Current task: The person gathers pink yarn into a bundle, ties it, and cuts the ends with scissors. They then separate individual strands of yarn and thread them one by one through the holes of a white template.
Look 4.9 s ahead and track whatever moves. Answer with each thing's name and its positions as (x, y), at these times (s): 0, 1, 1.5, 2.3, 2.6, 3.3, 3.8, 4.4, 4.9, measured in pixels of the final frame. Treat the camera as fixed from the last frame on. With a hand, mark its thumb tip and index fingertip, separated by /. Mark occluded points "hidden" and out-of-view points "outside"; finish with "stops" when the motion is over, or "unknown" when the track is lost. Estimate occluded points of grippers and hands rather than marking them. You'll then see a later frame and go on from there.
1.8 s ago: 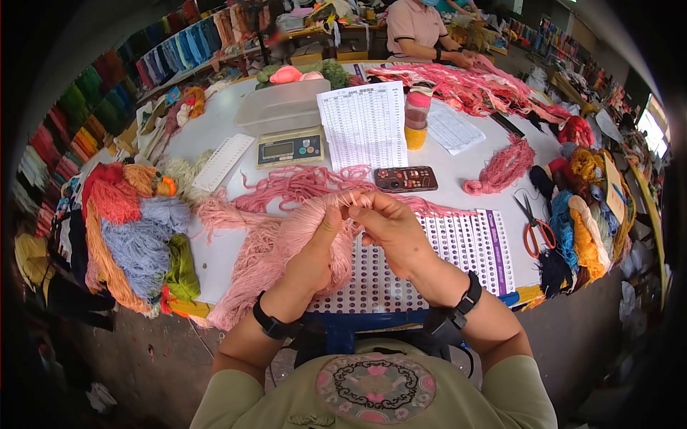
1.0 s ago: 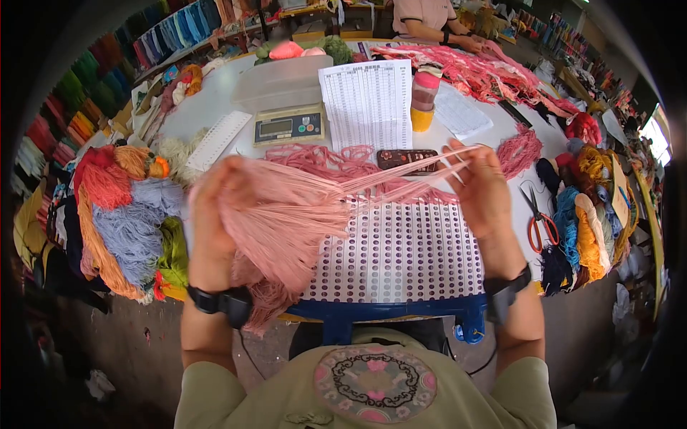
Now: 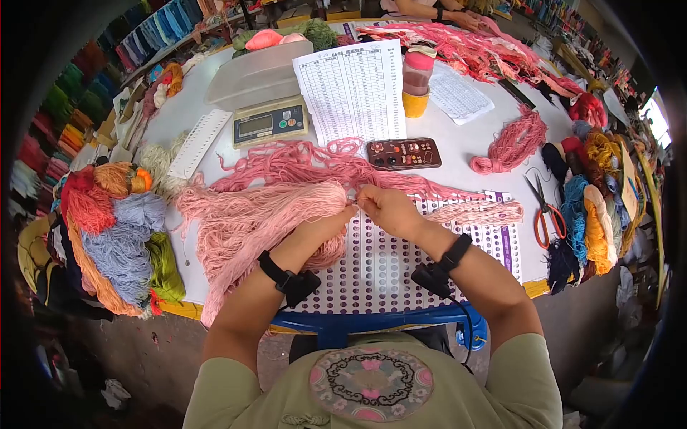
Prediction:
light pink yarn bundle: (274, 220) (280, 216) (277, 216) (229, 231) (230, 238) (264, 255) (256, 257) (260, 262) (256, 258)
light pink yarn strands: (451, 212) (459, 212) (458, 212) (288, 198) (295, 211) hidden hidden hidden hidden
left hand: (356, 208)/(353, 214) (354, 208)/(355, 217) (344, 202)/(353, 211) (183, 181)/(189, 185) (223, 197)/(236, 192) (318, 218)/(351, 199) (312, 221)/(344, 204) (312, 225)/(356, 200) (293, 217)/(347, 198)
right hand: (365, 203)/(364, 202) (364, 202)/(367, 196) (365, 204)/(364, 198) (363, 197)/(368, 204) (359, 202)/(363, 195) (339, 234)/(336, 230) (345, 227)/(341, 227) (341, 229)/(337, 232) (347, 228)/(342, 229)

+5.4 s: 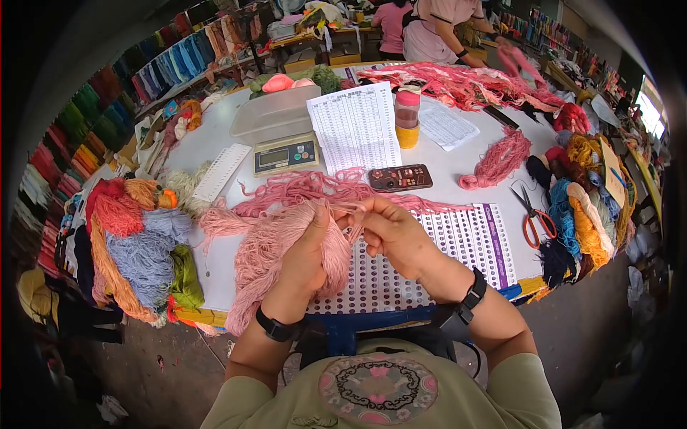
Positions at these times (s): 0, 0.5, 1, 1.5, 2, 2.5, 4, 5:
light pink yarn bundle: (284, 240) (290, 239) (289, 239) (288, 240) (288, 234) (258, 250) (299, 234) (301, 228)
light pink yarn strands: hidden hidden hidden hidden hidden (418, 213) (457, 224) (462, 224)
left hand: (317, 207)/(349, 203) (330, 211)/(361, 200) (327, 211)/(357, 200) (334, 212)/(361, 203) (342, 211)/(358, 201) (184, 212)/(190, 208) (367, 226)/(363, 232) (361, 216)/(363, 223)
right hand: (358, 217)/(353, 218) (349, 225)/(347, 222) (351, 224)/(349, 221) (356, 220)/(350, 215) (363, 208)/(354, 213) (509, 170)/(504, 172) (379, 216)/(379, 219) (379, 215)/(379, 215)

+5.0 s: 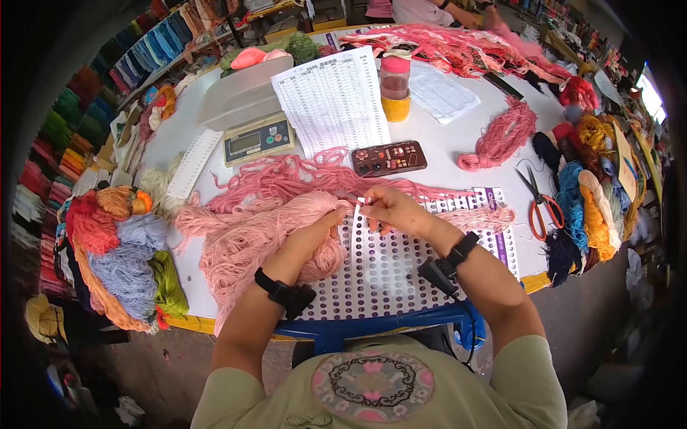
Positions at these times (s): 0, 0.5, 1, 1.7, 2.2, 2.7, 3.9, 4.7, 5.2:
light pink yarn bundle: (274, 230) (278, 234) (279, 232) (278, 236) (223, 248) (263, 254) (255, 271) (253, 273) (256, 267)
light pink yarn strands: (462, 219) (462, 220) (460, 220) (453, 223) (290, 219) hidden hidden hidden hidden
left hand: (342, 210)/(345, 217) (349, 217)/(360, 222) (348, 207)/(355, 210) (342, 225)/(345, 229) (181, 214)/(194, 217) (296, 221)/(340, 200) (315, 238)/(345, 222) (296, 241)/(340, 228) (325, 238)/(345, 217)
right hand: (362, 209)/(363, 207) (364, 211)/(363, 207) (362, 212)/(362, 207) (361, 210)/(362, 207) (361, 204)/(364, 209) (334, 241)/(329, 232) (343, 247)/(336, 246) (347, 238)/(342, 231) (345, 245)/(336, 245)

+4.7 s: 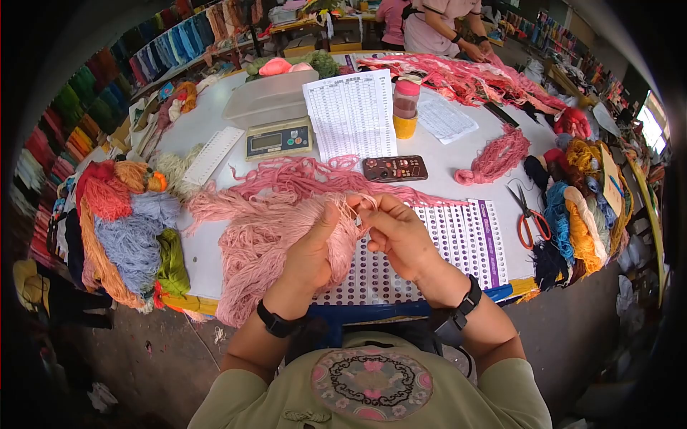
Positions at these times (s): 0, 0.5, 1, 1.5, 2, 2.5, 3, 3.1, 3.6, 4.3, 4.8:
light pink yarn bundle: (281, 234) (283, 231) (252, 236) (211, 214) (291, 219) (297, 213) (304, 209) (302, 213) (289, 206) (298, 201) (299, 213)
light pink yarn strands: hidden hidden (414, 201) (503, 225) (465, 223) (466, 221) (462, 217) (460, 217) (365, 207) (355, 199) (351, 197)
left hand: (326, 205)/(361, 201) (348, 208)/(363, 197) (177, 185)/(182, 190) (189, 162)/(201, 157) (371, 208)/(368, 215) (364, 204)/(363, 219) (368, 203)/(377, 211) (379, 214)/(386, 220) (319, 197)/(325, 205) (313, 196)/(328, 202) (280, 190)/(300, 186)
right hand: (365, 211)/(360, 207) (363, 216)/(355, 217) (523, 185)/(519, 187) (532, 161)/(526, 161) (381, 208)/(381, 208) (383, 205)/(383, 203) (383, 206)/(381, 202) (383, 207)/(380, 201) (379, 203)/(379, 209) stops

